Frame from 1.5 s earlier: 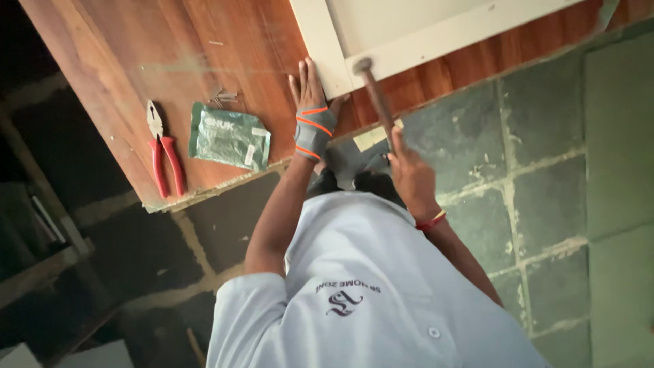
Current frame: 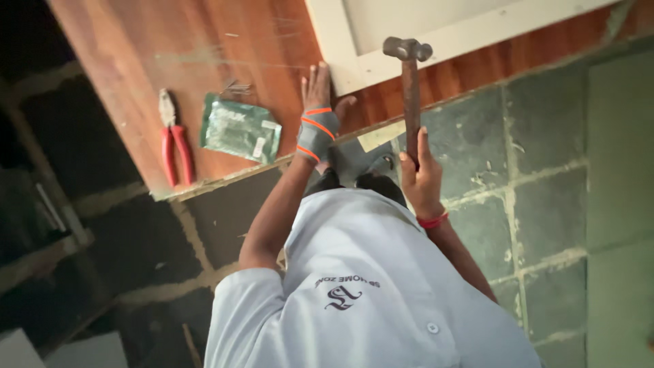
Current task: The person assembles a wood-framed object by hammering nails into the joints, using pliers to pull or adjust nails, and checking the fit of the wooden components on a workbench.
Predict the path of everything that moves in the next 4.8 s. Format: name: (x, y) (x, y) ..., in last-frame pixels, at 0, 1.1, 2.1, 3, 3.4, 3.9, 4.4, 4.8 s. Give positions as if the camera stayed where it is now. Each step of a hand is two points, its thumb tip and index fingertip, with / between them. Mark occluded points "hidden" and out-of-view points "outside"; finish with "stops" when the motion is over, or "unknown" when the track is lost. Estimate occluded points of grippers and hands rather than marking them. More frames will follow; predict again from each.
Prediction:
wooden-handled hammer: (411, 92) (313, 91) stops
red-handled pliers: (174, 135) (370, 104) (573, 67) (587, 66) (578, 64) (540, 84) (541, 65) (536, 71)
left hand: (352, 96)/(318, 63) (375, 116)/(384, 110) (553, 83)/(545, 93) (578, 79)/(577, 88) (588, 76)/(588, 98) (530, 101)/(533, 109) (534, 86)/(539, 90) (535, 84)/(540, 89)
right hand: (405, 153)/(424, 126) (371, 149)/(369, 136) (571, 117)/(540, 100) (583, 113)/(561, 121) (560, 117)/(565, 131) (541, 140)/(529, 133) (548, 126)/(529, 126) (540, 134)/(519, 135)

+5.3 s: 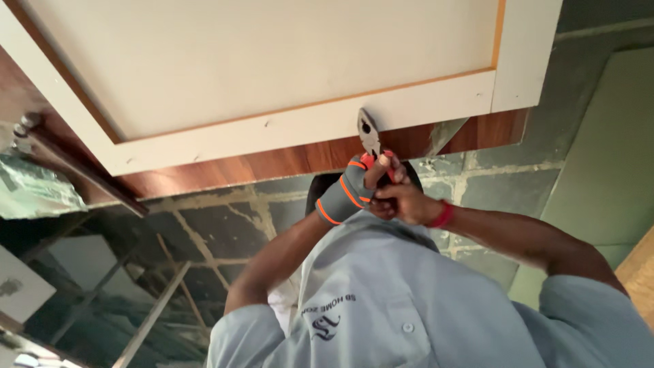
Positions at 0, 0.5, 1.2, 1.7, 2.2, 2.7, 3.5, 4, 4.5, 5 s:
red-handled pliers: (375, 151) (348, 162) (376, 135) (367, 155) (322, 190) (332, 164) (333, 174) (298, 172) (288, 159) (279, 150)
left hand: (385, 154)/(394, 173) (360, 154)/(379, 159) (389, 142)/(407, 143) (387, 159)/(393, 175) (346, 183)/(366, 174) (357, 155)/(380, 154) (368, 173)/(371, 194) (332, 156)/(354, 154) (323, 145)/(344, 143) (316, 142)/(335, 146)
right hand: (383, 197)/(377, 201) (364, 205)/(349, 203) (396, 174)/(374, 169) (379, 195)/(375, 198) (364, 219)/(350, 213) (381, 197)/(374, 202) (362, 208)/(362, 220) (347, 212)/(336, 210) (361, 191)/(331, 199) (337, 178)/(327, 187)

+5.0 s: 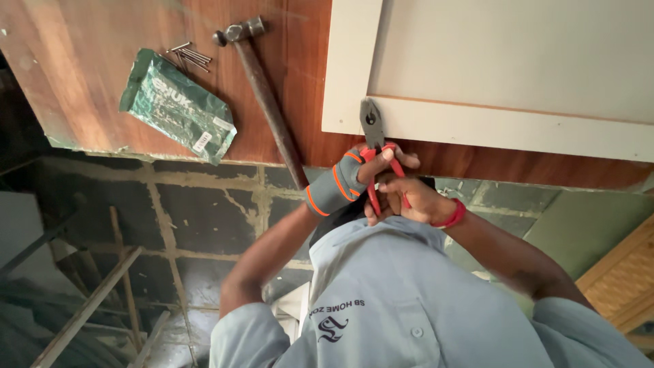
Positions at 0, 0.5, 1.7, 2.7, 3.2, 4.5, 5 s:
wooden-handled hammer: (269, 102) (269, 102) (254, 160) (521, 220) (405, 189) (550, 198) (567, 188)
red-handled pliers: (378, 148) (352, 140) outside stops
left hand: (390, 147)/(402, 156) (387, 150)/(379, 172) (324, 193)/(316, 185) (318, 87)/(299, 64) (314, 87)/(297, 64) (383, 103)/(370, 63) (391, 90)/(390, 48)
right hand: (383, 185)/(366, 191) (367, 174)/(369, 195) (316, 163)/(311, 130) (434, 171)/(441, 148) (407, 176)/(436, 163) (491, 203)/(530, 204) (484, 198)/(524, 192)

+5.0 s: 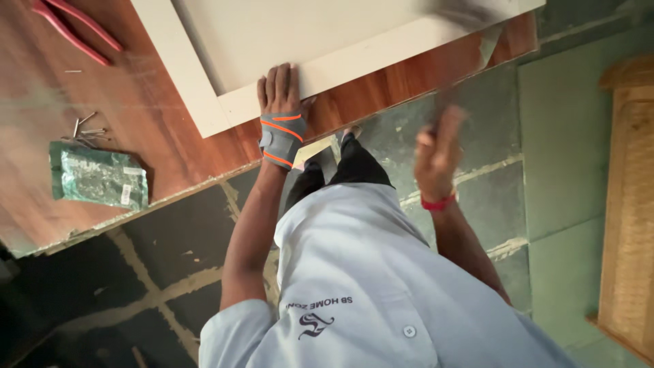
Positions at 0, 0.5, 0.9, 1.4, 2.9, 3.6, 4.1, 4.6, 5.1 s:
wooden-handled hammer: (448, 72) (525, 96) (431, 85) (426, 92) (465, 63) (575, 112) (492, 59) (406, 47) (133, 112)
left hand: (311, 98)/(290, 64) (310, 98)/(291, 64) (334, 92)/(315, 59) (359, 72)/(353, 36) (380, 78)/(391, 45) (374, 67)/(395, 51) (374, 69)/(388, 47) (389, 92)/(374, 65) (162, 134)/(162, 127)
right hand: (426, 139)/(452, 114) (442, 129)/(483, 115) (422, 138)/(444, 111) (416, 140)/(440, 115) (456, 115)/(482, 89) (515, 130)/(562, 130) (480, 119)/(499, 96) (420, 98)/(424, 70) (318, 142)/(301, 106)

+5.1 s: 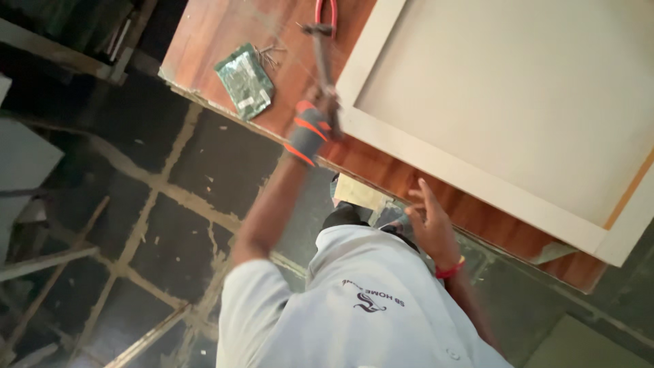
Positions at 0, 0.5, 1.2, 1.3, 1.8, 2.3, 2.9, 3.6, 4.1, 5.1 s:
wooden-handled hammer: (325, 74) outside (287, 19) stops
white wood-framed panel: (521, 97) (521, 97) outside outside outside (595, 106) (517, 122) (508, 132) (501, 135) (479, 164)
left hand: (327, 101)/(329, 98) (288, 20)/(294, 15) (379, 85)/(362, 70) (381, 88)/(365, 76) (381, 144)/(358, 145) (372, 180)/(356, 171) (401, 191)/(387, 165) (409, 197)/(399, 169) (404, 199)/(398, 171) (387, 173)/(396, 182)
right hand: (409, 210)/(423, 179) (442, 247)/(459, 233) (616, 260)/(650, 281) (619, 243)/(634, 260) outside outside outside (611, 229)/(615, 241) (622, 232)/(621, 241) (622, 242)/(640, 242)

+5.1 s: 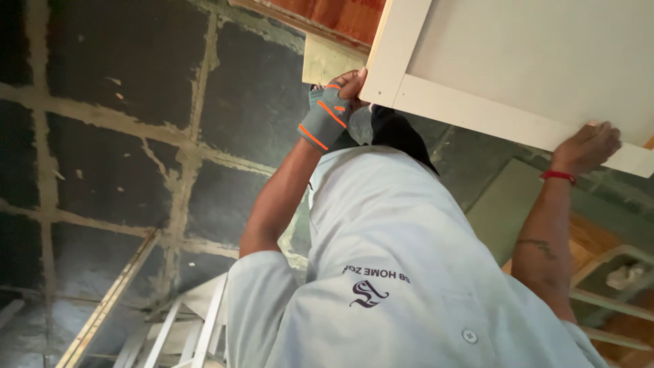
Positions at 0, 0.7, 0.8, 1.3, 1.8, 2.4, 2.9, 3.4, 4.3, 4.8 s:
white wood-framed panel: (531, 61) (537, 55) (535, 56) (554, 38) (572, 55) outside outside outside outside outside
left hand: (361, 69)/(373, 80) (374, 56)/(383, 72) (375, 43)/(386, 58) (380, 40)/(387, 53) (402, 164)/(403, 151) outside outside outside (505, 90)/(501, 89) (369, 6)/(376, 17)
right hand: (602, 117)/(615, 114) (603, 113)/(612, 112) (601, 117)/(609, 115) (609, 108)/(611, 110) (572, 110)/(595, 110) (466, 232)/(480, 232) (507, 219)/(515, 217) (548, 169)/(559, 157) (628, 104)/(641, 96) (636, 74)/(623, 73)

